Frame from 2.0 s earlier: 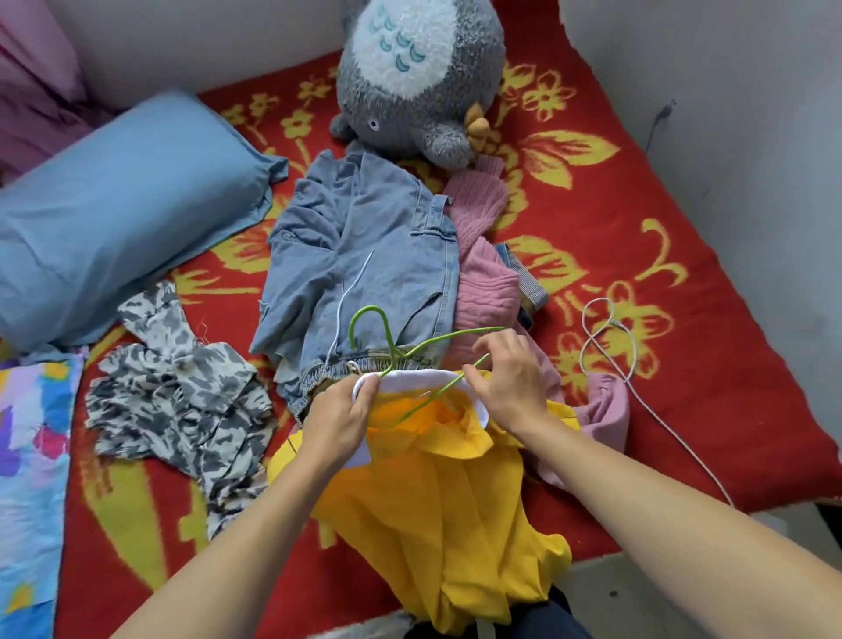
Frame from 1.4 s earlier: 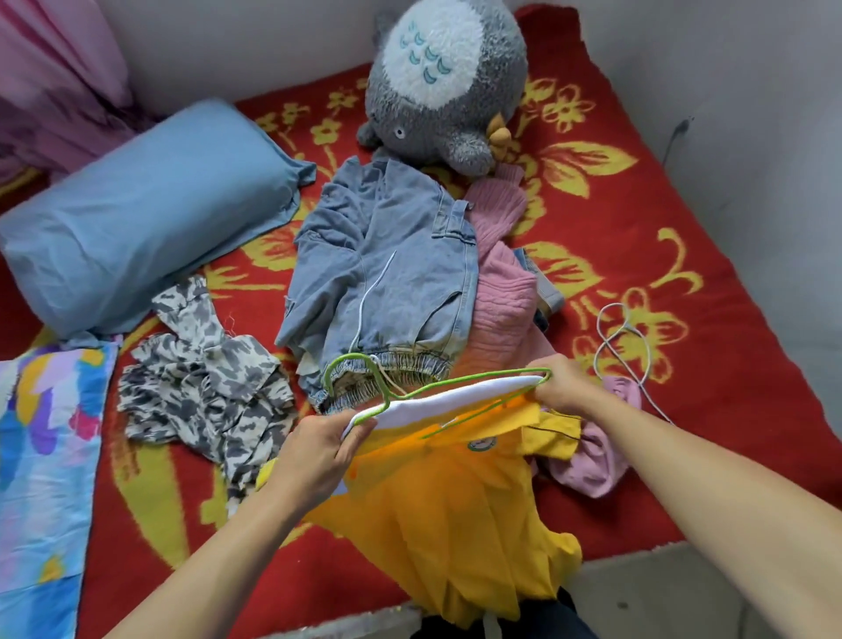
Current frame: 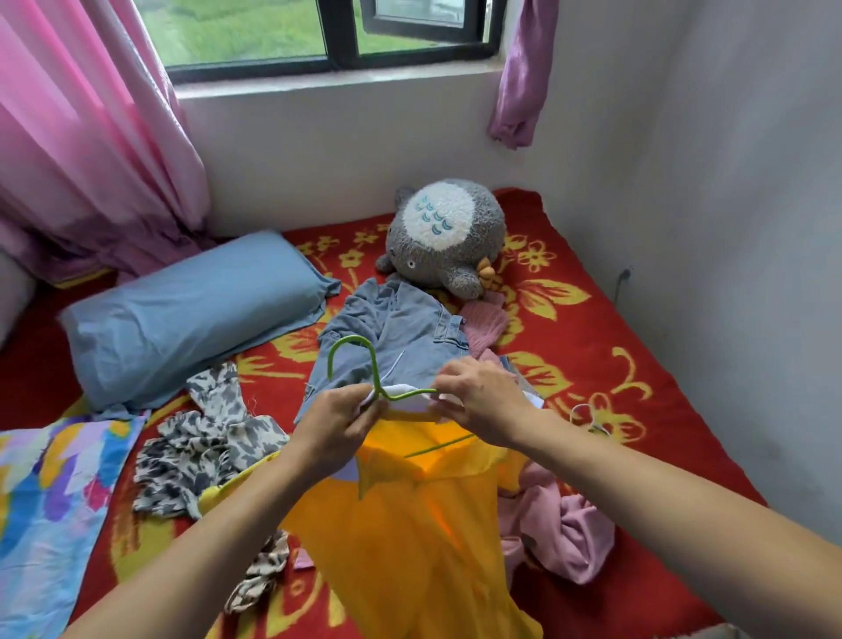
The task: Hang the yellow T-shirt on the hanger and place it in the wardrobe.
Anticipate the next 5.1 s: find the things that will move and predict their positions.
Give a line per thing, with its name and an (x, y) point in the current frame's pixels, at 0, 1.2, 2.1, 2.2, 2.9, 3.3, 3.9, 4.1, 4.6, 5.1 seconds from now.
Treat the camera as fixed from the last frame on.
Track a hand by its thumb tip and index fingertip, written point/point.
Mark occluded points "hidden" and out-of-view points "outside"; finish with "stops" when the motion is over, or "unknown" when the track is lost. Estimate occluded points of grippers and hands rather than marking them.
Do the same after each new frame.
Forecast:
yellow T-shirt: (408, 527) (324, 473) outside hidden hidden hidden hidden hidden hidden hidden
green hanger: (384, 398) (296, 347) hidden hidden hidden hidden hidden hidden hidden hidden
left hand: (387, 399)/(368, 426) (249, 366)/(264, 348) unknown
right hand: (429, 403)/(433, 392) (452, 299)/(451, 301) unknown

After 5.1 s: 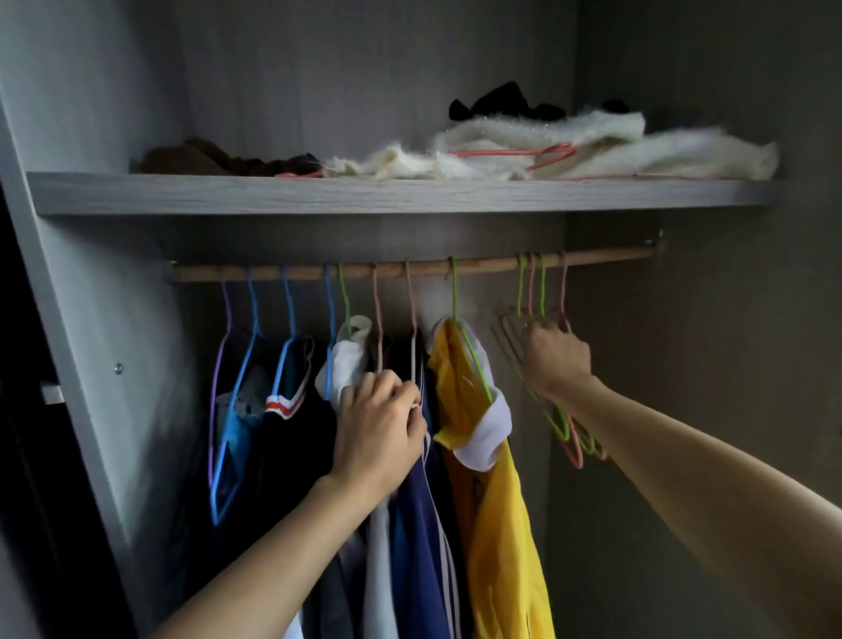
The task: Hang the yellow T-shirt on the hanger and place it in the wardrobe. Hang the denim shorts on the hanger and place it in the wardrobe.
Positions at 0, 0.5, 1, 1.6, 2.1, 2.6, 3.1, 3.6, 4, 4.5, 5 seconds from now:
green hanger: (526, 345) (586, 347) outside hidden hidden hidden hidden hidden hidden hidden hidden
left hand: (417, 409)/(413, 411) (470, 405)/(463, 408) outside outside unknown
right hand: (537, 350)/(532, 333) (584, 317)/(581, 313) outside unknown

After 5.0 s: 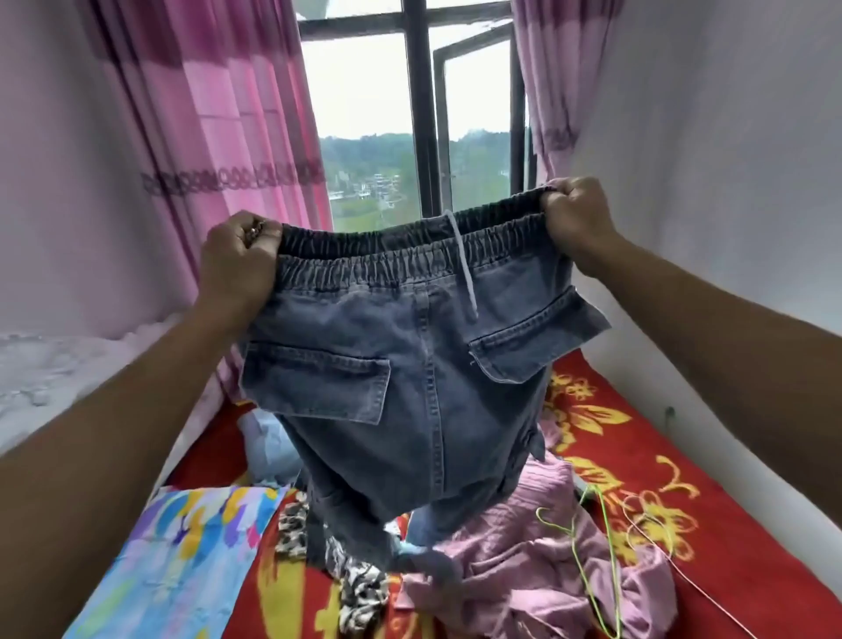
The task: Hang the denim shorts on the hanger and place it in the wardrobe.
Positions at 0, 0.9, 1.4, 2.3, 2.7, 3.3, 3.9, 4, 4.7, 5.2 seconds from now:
green hanger: (592, 547) (592, 547) (592, 547) (562, 463) (530, 501) (489, 520) (475, 535) (467, 516) (473, 546) (468, 488)
denim shorts with drawstring: (414, 375) (458, 486) (486, 551) (484, 567) (485, 563) (483, 550) (480, 554) (481, 556) (480, 564) (477, 539)
left hand: (274, 222)/(281, 237) (366, 401)/(381, 403) (430, 539)/(427, 538) (436, 520)/(438, 528) (438, 512)/(440, 521) (454, 497)/(446, 511) (440, 492)/(431, 510) (432, 494)/(427, 509) (436, 513)/(426, 525) (418, 457)/(405, 474)
right hand: (543, 197)/(529, 211) (535, 368)/(519, 370) (546, 532)/(551, 531) (561, 457)/(570, 467) (510, 474)/(519, 483) (501, 498)/(513, 500) (499, 529)/(510, 537) (499, 541)/(504, 535) (551, 505)/(547, 503) (482, 468)/(494, 486)

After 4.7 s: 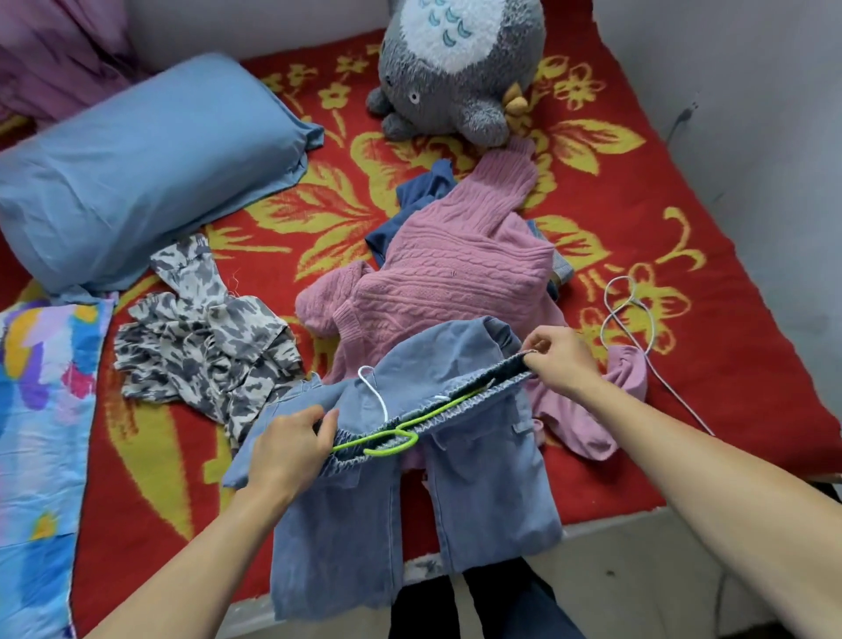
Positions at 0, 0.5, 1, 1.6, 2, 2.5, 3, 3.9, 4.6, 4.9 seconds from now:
green hanger: (401, 428) (387, 372) (373, 283) (230, 206) hidden hidden hidden hidden hidden hidden
denim shorts with drawstring: (410, 461) (406, 455) (383, 431) (349, 414) (82, 454) hidden hidden hidden hidden hidden
left hand: (332, 409)/(312, 443) (266, 351)/(242, 388) (196, 340)/(203, 327) (41, 270)/(50, 288) unknown
right hand: (531, 361)/(525, 360) (413, 354)/(437, 368) (397, 265)/(459, 288) (277, 168)/(374, 225) unknown

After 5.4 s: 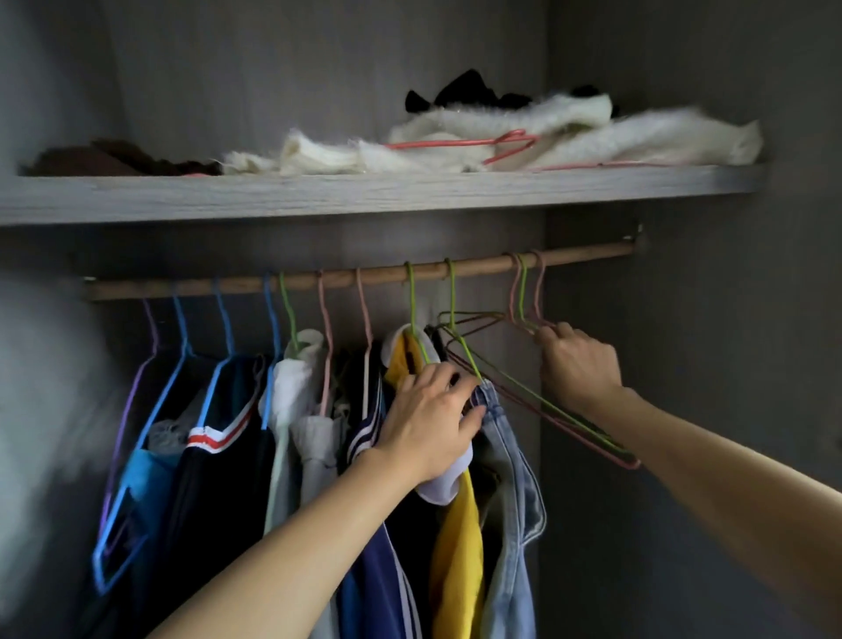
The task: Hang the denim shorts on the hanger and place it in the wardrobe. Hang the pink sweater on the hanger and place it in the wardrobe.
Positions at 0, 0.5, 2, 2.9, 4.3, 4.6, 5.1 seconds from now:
left hand: (484, 404)/(475, 380) (467, 407)/(464, 388) outside unknown
right hand: (546, 362)/(544, 336) (565, 320)/(569, 319) unknown

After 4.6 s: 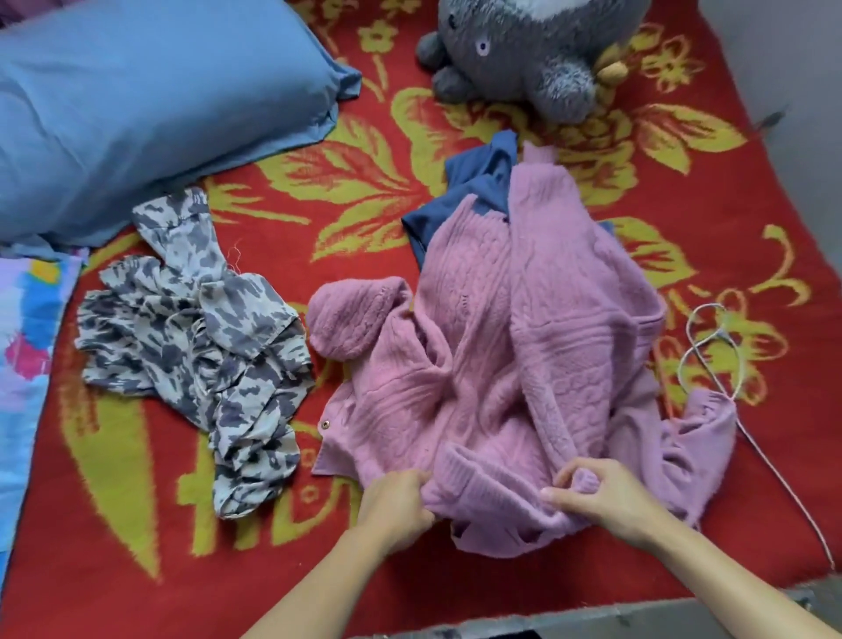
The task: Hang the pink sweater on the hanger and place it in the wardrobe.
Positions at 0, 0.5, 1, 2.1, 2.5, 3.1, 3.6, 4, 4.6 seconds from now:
pink hanger: (674, 477) (674, 477) (674, 477) (663, 439) (716, 419) (662, 435) (526, 433) (539, 415) (504, 409)
pink knit sweater: (500, 356) (495, 324) hidden (454, 487) (454, 495) (450, 500) (444, 515) (447, 517) (462, 517)
left hand: (438, 506)/(427, 493) (343, 448)/(269, 443) unknown
right hand: (543, 496)/(560, 495) (805, 297)/outside unknown

